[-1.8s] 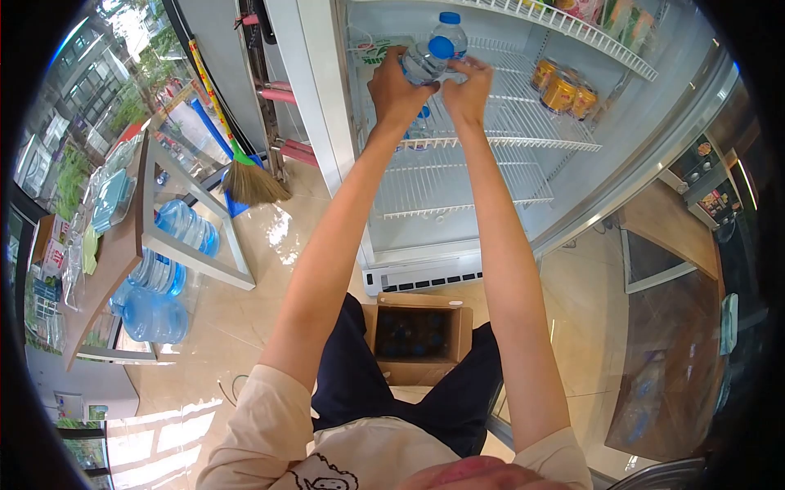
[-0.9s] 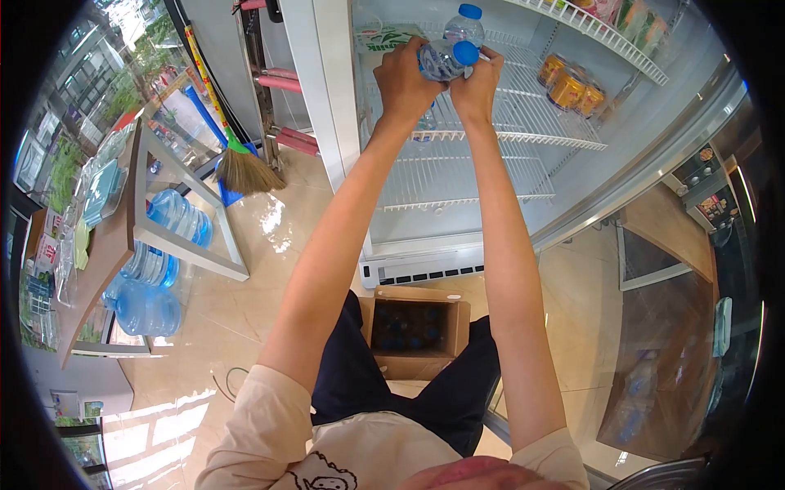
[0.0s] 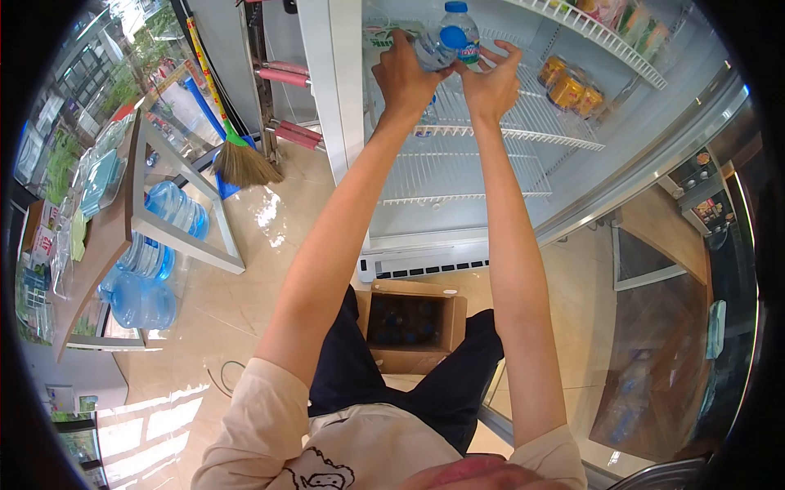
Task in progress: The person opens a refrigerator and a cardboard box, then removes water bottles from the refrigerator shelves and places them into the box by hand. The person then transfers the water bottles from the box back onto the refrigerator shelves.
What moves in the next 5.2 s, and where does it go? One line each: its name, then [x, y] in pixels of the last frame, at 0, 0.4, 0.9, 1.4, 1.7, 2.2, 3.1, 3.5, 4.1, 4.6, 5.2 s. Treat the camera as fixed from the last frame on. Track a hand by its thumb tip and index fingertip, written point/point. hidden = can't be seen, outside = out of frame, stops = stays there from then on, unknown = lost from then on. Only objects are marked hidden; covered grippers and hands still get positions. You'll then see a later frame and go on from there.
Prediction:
small water bottle with blue cap: [437, 49] [441, 73] [442, 76] [457, 96] [460, 95] [459, 97] [347, 362] [344, 330] [347, 329] [348, 328] [376, 341]
small water bottle with blue cap: [460, 33] [489, 54] [492, 63] [490, 69] [491, 72] [495, 77] [421, 357] [414, 324] [412, 323] [417, 320] hidden
left hand: [453, 73]/[413, 39] [459, 94]/[425, 52] [450, 94]/[427, 59] [441, 102]/[443, 69] [438, 100]/[443, 70] [439, 100]/[442, 72] [363, 359]/[351, 343] [364, 337]/[344, 325] [366, 336]/[348, 321] [369, 336]/[348, 325] [373, 348]/[371, 327]
right hand: [451, 60]/[497, 46] [464, 72]/[504, 60] [458, 87]/[485, 64] [461, 90]/[483, 63] [462, 92]/[486, 68] [467, 91]/[495, 69] [404, 361]/[423, 344] [401, 333]/[415, 314] [400, 327]/[417, 313] [412, 318]/[427, 306] [386, 342]/[390, 322]

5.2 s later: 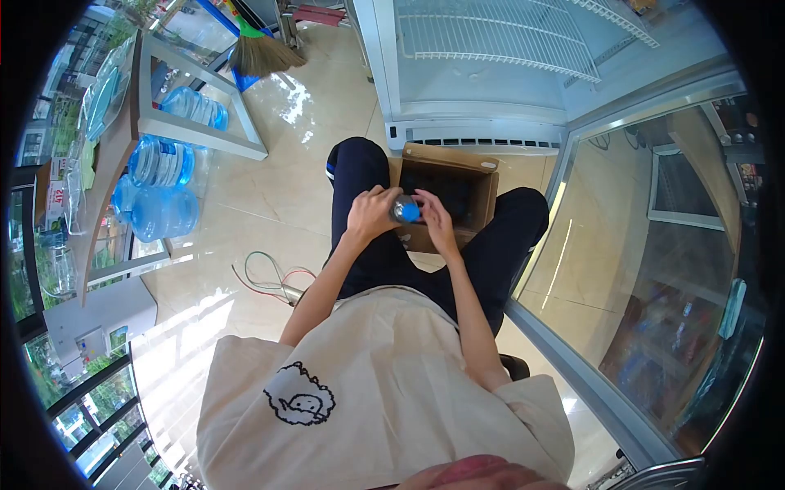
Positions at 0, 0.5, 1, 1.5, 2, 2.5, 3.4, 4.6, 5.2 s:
small water bottle with blue cap: [404, 209] [414, 208] [440, 192] hidden hidden hidden hidden hidden hidden
small water bottle with blue cap: hidden hidden hidden outside outside outside outside [457, 27] [483, 35]
left hand: [401, 218]/[400, 193] [402, 220]/[407, 192] [378, 183]/[357, 152] [380, 180]/[358, 150] [380, 189]/[367, 160] [380, 153]/[367, 138] [379, 143]/[374, 141] stops
right hand: [415, 213]/[420, 190] [421, 216]/[429, 199] [434, 190]/[442, 182] [418, 219]/[418, 212] [413, 240]/[413, 228] [459, 100]/[470, 78] [432, 10]/outside [497, 41]/[497, 30] [488, 47]/[490, 21]

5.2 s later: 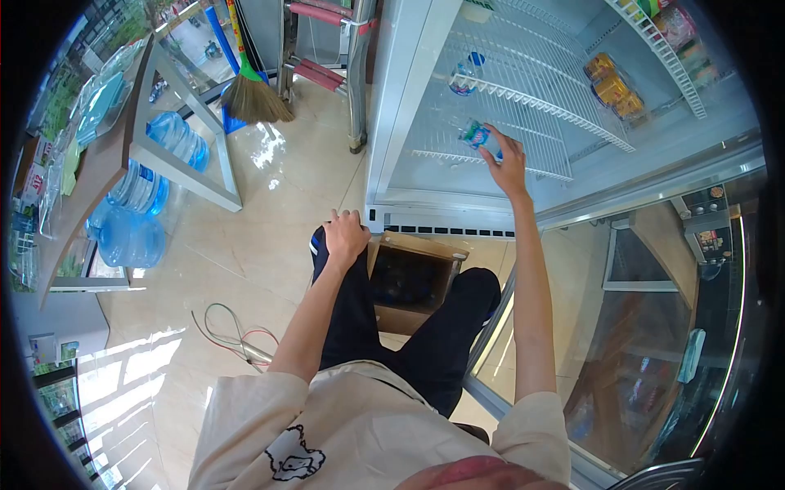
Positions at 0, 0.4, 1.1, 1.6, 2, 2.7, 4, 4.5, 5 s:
small water bottle with blue cap: [477, 137] [500, 144] [504, 133] [508, 135] [521, 136] [537, 103] stops
small water bottle with blue cap: [466, 75] [466, 75] [466, 75] [466, 75] [466, 79] [452, 192] [392, 302] stops
left hand: [361, 228]/[354, 224] [363, 228]/[358, 224] [361, 227]/[356, 223] [387, 233]/[388, 226] [477, 99]/[452, 71] [456, 202]/[462, 166] [390, 310]/[386, 283] stops
right hand: [480, 151]/[487, 126] [489, 162]/[494, 138] [494, 149]/[501, 128] [492, 155]/[500, 134] [493, 156]/[502, 134] [503, 162]/[513, 149] [391, 307]/[393, 290] [389, 305]/[392, 289] [401, 300]/[406, 295]

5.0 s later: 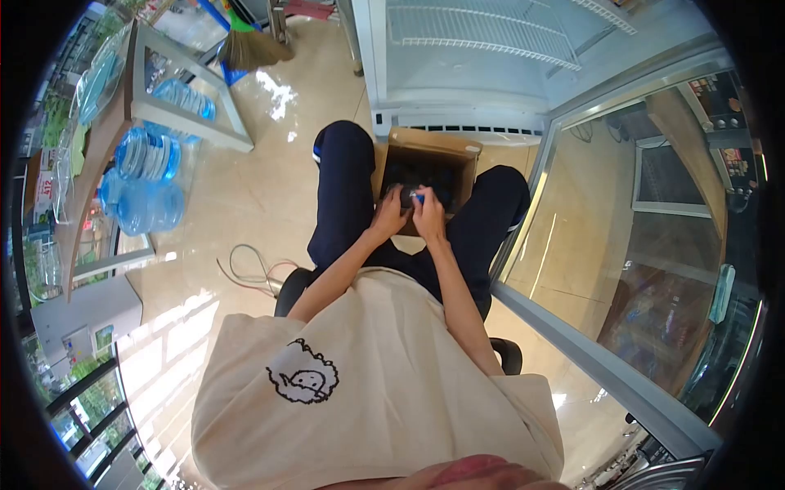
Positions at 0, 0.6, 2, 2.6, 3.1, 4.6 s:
left hand: [410, 207]/[401, 185] [413, 212]/[403, 209] [414, 191]/[407, 197] [414, 190]/[408, 195] [414, 190]/[408, 197] [486, 1]/outside
right hand: [416, 197]/[420, 191] [428, 200]/[429, 193] [466, 24]/[471, 13] outside [460, 4]/outside [507, 198]/[504, 194]

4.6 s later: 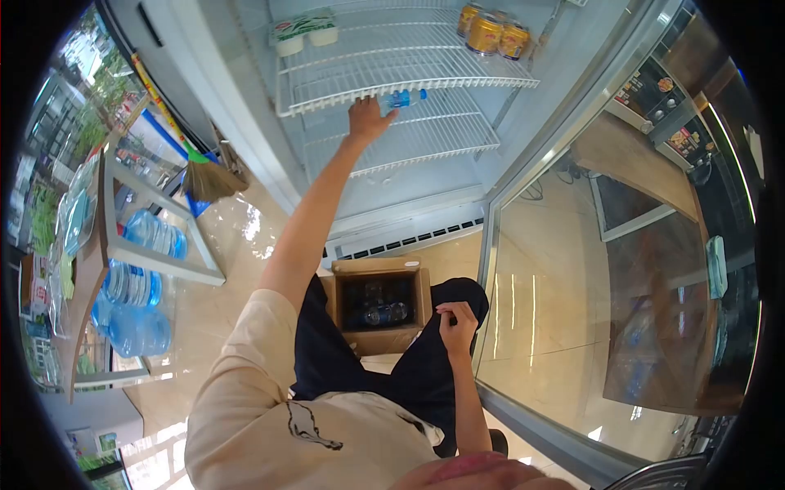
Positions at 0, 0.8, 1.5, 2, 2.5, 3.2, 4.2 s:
small water bottle with blue cap: [397, 99] [408, 176] [365, 329] [356, 327] hidden hidden hidden
open cardboard box: [378, 304] [378, 304] [378, 304] [378, 304] [378, 300] [366, 316] [340, 321]
left hand: [392, 111]/[376, 97] [401, 198]/[381, 185] [362, 334]/[354, 312] [366, 343]/[357, 331] [355, 339]/[357, 331] [357, 364]/[359, 356] [335, 378]/[332, 363]
right hand: [448, 309]/[443, 307] [461, 304]/[457, 303] [370, 333]/[372, 319] [357, 322]/[353, 314] [367, 337]/[372, 330] [363, 366]/[365, 354] [336, 370]/[332, 355]

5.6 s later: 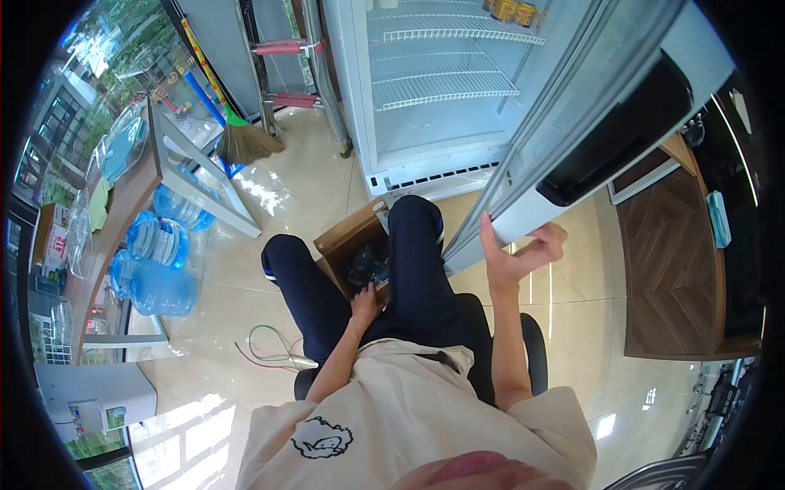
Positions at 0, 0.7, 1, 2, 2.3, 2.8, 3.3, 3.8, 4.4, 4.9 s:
open cardboard box: [361, 254] [352, 263] [354, 268] [343, 276] [338, 277] [345, 276] [351, 272] [354, 269] [348, 274] [347, 278]
glass refrigerator door: [570, 141] [551, 135] [530, 131] [526, 126] [528, 120] [538, 128] [526, 128] [526, 121] [532, 140] [519, 162]
left hand: [382, 295]/[371, 288] [376, 305]/[362, 298] [377, 314]/[363, 299] [356, 322]/[349, 306] [354, 320]/[343, 310] [367, 319]/[354, 306] [375, 314]/[359, 302] [378, 315]/[360, 301] [377, 323]/[364, 303] [372, 334]/[365, 311]
right hand: [486, 217]/[537, 233] [467, 205]/[508, 218] [462, 203]/[503, 217] [454, 194]/[491, 210] [455, 193]/[486, 212] [444, 188]/[474, 209] [444, 187]/[489, 197] [444, 191]/[512, 175] [453, 205]/[525, 188] [456, 204]/[526, 191]

